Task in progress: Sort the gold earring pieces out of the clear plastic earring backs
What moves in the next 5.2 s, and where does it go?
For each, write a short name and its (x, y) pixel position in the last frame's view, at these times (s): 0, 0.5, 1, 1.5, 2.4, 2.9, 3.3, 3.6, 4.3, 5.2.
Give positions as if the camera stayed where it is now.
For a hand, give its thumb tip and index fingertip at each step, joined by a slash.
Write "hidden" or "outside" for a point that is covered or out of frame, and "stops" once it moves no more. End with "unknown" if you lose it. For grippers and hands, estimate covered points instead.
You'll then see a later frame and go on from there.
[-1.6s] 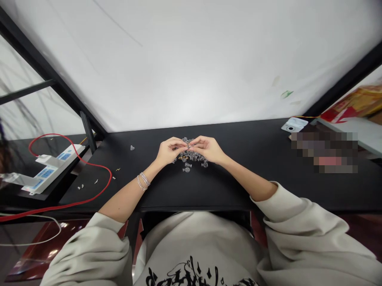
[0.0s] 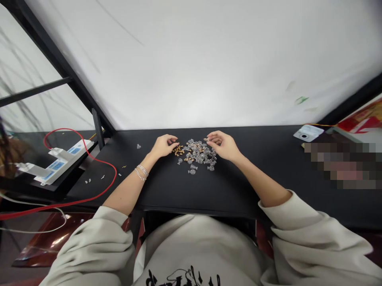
clear plastic earring back: hidden hidden hidden (213, 147) (196, 149) (196, 151) (197, 154) (198, 152) hidden hidden
left hand: (178, 144)/(178, 139) (176, 147)/(179, 144) (179, 146)/(179, 147) (180, 144)/(180, 145) (196, 149)/(193, 148) (195, 151)/(193, 150) (196, 153)/(195, 153) (197, 154)/(198, 153) (197, 161)/(200, 155) (187, 158)/(188, 158)
right hand: (207, 142)/(207, 138) (209, 146)/(208, 145) (213, 145)/(212, 145) (213, 148)/(213, 145) (196, 150)/(195, 144) (196, 154)/(195, 148) (197, 154)/(197, 149) (196, 154)/(196, 150) (215, 150)/(215, 145) (212, 151)/(213, 148)

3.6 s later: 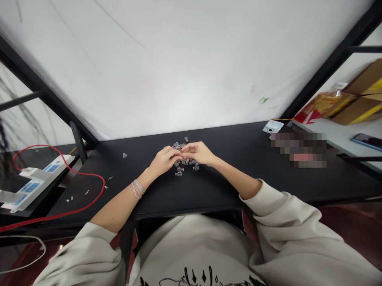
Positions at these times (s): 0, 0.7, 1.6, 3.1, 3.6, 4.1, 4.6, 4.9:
clear plastic earring back: hidden hidden (196, 150) (181, 156) (180, 156) (192, 146) hidden hidden
left hand: (182, 157)/(182, 156) (183, 163)/(185, 158) (173, 162)/(174, 162) (179, 155)/(179, 156) (178, 155)/(179, 156) (168, 156)/(168, 154) (170, 156)/(167, 155) (172, 155)/(170, 154)
right hand: (181, 157)/(181, 153) (199, 152)/(199, 147) (196, 153)/(197, 149) (181, 158)/(185, 156) (180, 157)/(182, 158) (193, 147)/(190, 144) (194, 151)/(196, 150) (193, 156)/(196, 155)

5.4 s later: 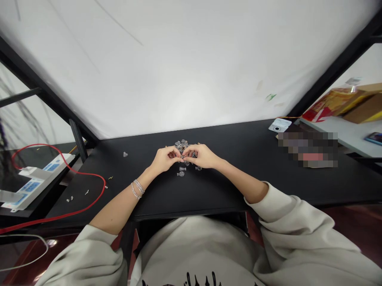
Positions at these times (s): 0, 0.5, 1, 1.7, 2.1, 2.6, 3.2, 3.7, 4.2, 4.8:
clear plastic earring back: hidden hidden hidden hidden hidden hidden hidden hidden (199, 159) (190, 154)
left hand: (185, 160)/(179, 158) (186, 161)/(178, 159) (185, 161)/(178, 160) (185, 160)/(178, 160) (166, 149)/(168, 144) (165, 151)/(167, 150) (169, 148)/(168, 147) (176, 149)/(174, 150) (175, 147)/(175, 150) (182, 155)/(179, 154)
right hand: (185, 159)/(182, 157) (184, 159)/(183, 157) (183, 159)/(183, 157) (183, 162)/(183, 160) (195, 145)/(194, 143) (196, 148)/(196, 148) (198, 147)/(198, 146) (199, 160)/(196, 157) (202, 162)/(197, 160) (191, 156)/(190, 154)

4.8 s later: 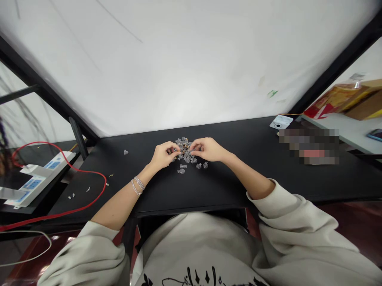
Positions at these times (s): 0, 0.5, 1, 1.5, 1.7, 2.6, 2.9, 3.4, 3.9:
clear plastic earring back: (190, 152) (183, 155) (183, 154) (184, 156) (184, 153) hidden hidden hidden hidden
left hand: (182, 152)/(179, 151) (185, 156)/(180, 154) (183, 154)/(181, 155) (186, 159)/(180, 160) (187, 159)/(181, 160) (182, 159)/(184, 157) (175, 160)/(179, 149) (167, 154)/(171, 149) (167, 153)/(172, 149)
right hand: (192, 153)/(190, 152) (185, 155)/(184, 154) (184, 155)/(183, 153) (183, 158)/(185, 153) (183, 153)/(185, 152) (194, 156)/(192, 154) (193, 156)/(191, 154) (192, 152)/(190, 150) (191, 153)/(189, 151)

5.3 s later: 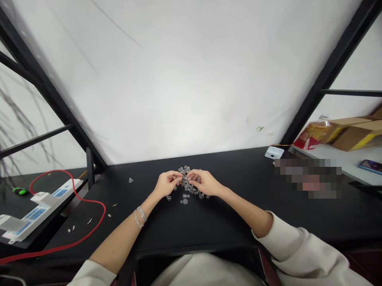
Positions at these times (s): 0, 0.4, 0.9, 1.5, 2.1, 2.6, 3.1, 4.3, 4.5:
right hand: (190, 181)/(187, 179) (189, 181)/(186, 178) (190, 182)/(186, 179) (190, 179)/(185, 177) (187, 181)/(185, 177) (187, 179)/(186, 180) (196, 178)/(196, 176) (189, 178)/(190, 179) (189, 181)/(187, 179)

